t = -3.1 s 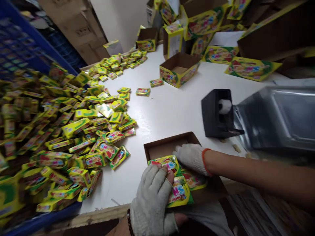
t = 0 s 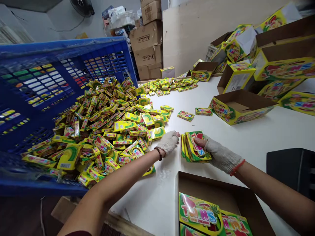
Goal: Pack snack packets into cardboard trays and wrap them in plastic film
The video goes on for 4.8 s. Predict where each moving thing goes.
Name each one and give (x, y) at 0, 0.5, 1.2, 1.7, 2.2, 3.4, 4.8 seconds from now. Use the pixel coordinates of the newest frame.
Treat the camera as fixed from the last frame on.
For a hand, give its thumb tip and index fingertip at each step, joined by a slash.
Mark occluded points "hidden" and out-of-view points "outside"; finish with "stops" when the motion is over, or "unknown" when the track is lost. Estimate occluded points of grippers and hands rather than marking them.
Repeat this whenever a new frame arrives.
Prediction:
cardboard display tray: (221, 210) (221, 210) (221, 210) (221, 210) (221, 210) (230, 235) (222, 226)
stack of yellow-green snack packets: (195, 146) (197, 141) (196, 151) (194, 150) hidden (195, 183) (189, 187)
yellow-green snack packet: (157, 133) (172, 126) hidden hidden hidden hidden hidden
left hand: (181, 134)/(179, 137) (175, 128)/(174, 125) (185, 135)/(185, 132) (191, 137)/(185, 130) outside/(226, 222) outside/(212, 217) outside/(207, 223)
right hand: (189, 137)/(184, 136) (191, 135)/(185, 132) (199, 166)/(197, 131) (192, 160)/(188, 137) unknown

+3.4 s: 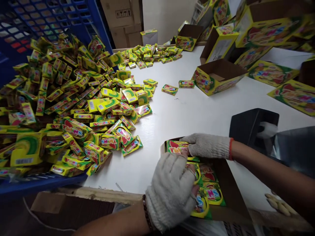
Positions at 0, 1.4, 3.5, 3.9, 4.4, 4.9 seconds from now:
cardboard display tray: (207, 180) (200, 174) (209, 183) (204, 181) (203, 180) (203, 178)
stack of yellow-green snack packets: (179, 149) (174, 151) (199, 153) (189, 151) (186, 152) (187, 150)
left hand: (198, 185)/(194, 171) (194, 185)/(189, 176) (186, 171)/(184, 148) stops
right hand: (180, 153)/(175, 152) (175, 152)/(180, 157) (205, 151)/(197, 141) (201, 146)/(194, 145) (201, 151)/(197, 150) (198, 153)/(193, 152)

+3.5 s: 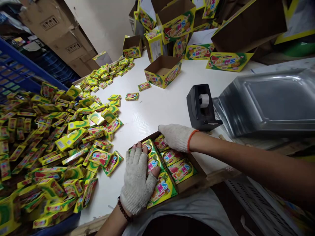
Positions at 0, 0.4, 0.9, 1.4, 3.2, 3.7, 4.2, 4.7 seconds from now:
cardboard display tray: (167, 167) (165, 167) (166, 166) (166, 165) (163, 161) stops
yellow-green snack packet: (113, 163) (113, 163) (113, 163) (113, 163) (114, 161) (129, 158) (142, 157) (154, 153)
left hand: (155, 165)/(148, 146) (155, 165)/(148, 147) (155, 166)/(148, 147) (154, 166)/(148, 147) (114, 167)/(112, 161) (137, 168)/(135, 143) (149, 167)/(142, 148) (155, 161)/(149, 143)
right hand: (166, 140)/(161, 134) (161, 138)/(161, 138) (164, 141)/(165, 141) (164, 144)/(164, 144) (176, 163)/(180, 167) (177, 175)/(166, 165) (176, 181)/(169, 172) (150, 147)/(147, 132)

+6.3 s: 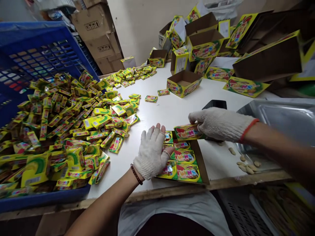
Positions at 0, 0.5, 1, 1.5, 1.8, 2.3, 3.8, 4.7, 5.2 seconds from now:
yellow-green snack packet: (189, 132) (182, 138) (177, 142) (179, 142) stops
yellow-green snack packet: hidden hidden hidden (120, 129) (158, 148) (184, 154) hidden hidden hidden
yellow-green snack packet: hidden hidden hidden hidden hidden hidden hidden (159, 125) (166, 123)
left hand: (170, 147)/(164, 129) (167, 155)/(162, 139) (167, 156)/(162, 140) (119, 132)/(124, 133) (145, 146)/(152, 148) (121, 150)/(117, 145) (104, 128)/(102, 122) (148, 122)/(150, 123) (174, 164)/(172, 144)
right hand: (197, 126)/(191, 128) (189, 135)/(185, 136) (181, 143)/(178, 143) (184, 150)/(175, 148) (167, 137)/(161, 131) (199, 162)/(194, 164) (186, 150)/(184, 153) (179, 119)/(169, 119) (168, 129)/(164, 125)

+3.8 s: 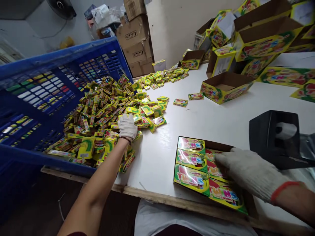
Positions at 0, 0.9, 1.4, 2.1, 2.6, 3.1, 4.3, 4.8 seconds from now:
yellow-green snack packet: hidden (190, 131) (198, 131) (218, 151) (214, 151) (212, 152) (217, 154) (217, 154)
left hand: (135, 125)/(134, 119) (178, 126)/(180, 127) (207, 178)/(206, 154) (200, 169)/(201, 156) (200, 168)/(201, 157) (179, 146)/(180, 137) (151, 123)/(144, 119) (165, 128)/(167, 121)
right hand: (224, 167)/(220, 169) (218, 128)/(204, 126) (200, 138)/(195, 131) (226, 146)/(217, 146) (225, 156)/(220, 149) (221, 160)/(217, 158) (234, 188)/(226, 184) (230, 193)/(218, 185)

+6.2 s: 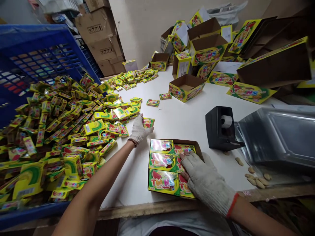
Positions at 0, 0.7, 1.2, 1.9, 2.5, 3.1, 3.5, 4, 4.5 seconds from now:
yellow-green snack packet: (148, 123) (187, 133) (183, 149) (182, 154) stops
yellow-green snack packet: (123, 130) (123, 130) (123, 130) (123, 130) (172, 144) (197, 175) (190, 189) stops
yellow-green snack packet: hidden hidden hidden hidden hidden hidden hidden (114, 145) (164, 160)
left hand: (151, 129)/(143, 116) (181, 141)/(182, 136) (168, 144)/(167, 144) (123, 131)/(126, 129) (170, 145)/(165, 140) (176, 172)/(188, 166) (109, 146)/(107, 140) (116, 148)/(117, 146) (166, 154)/(161, 143)
right hand: (184, 167)/(181, 162) (192, 136)/(191, 121) (186, 144)/(184, 144) (191, 157)/(182, 143) (194, 155)/(189, 148) (201, 146)/(187, 148) (195, 173)/(194, 179) (189, 177)/(184, 171) (192, 165)/(185, 148)

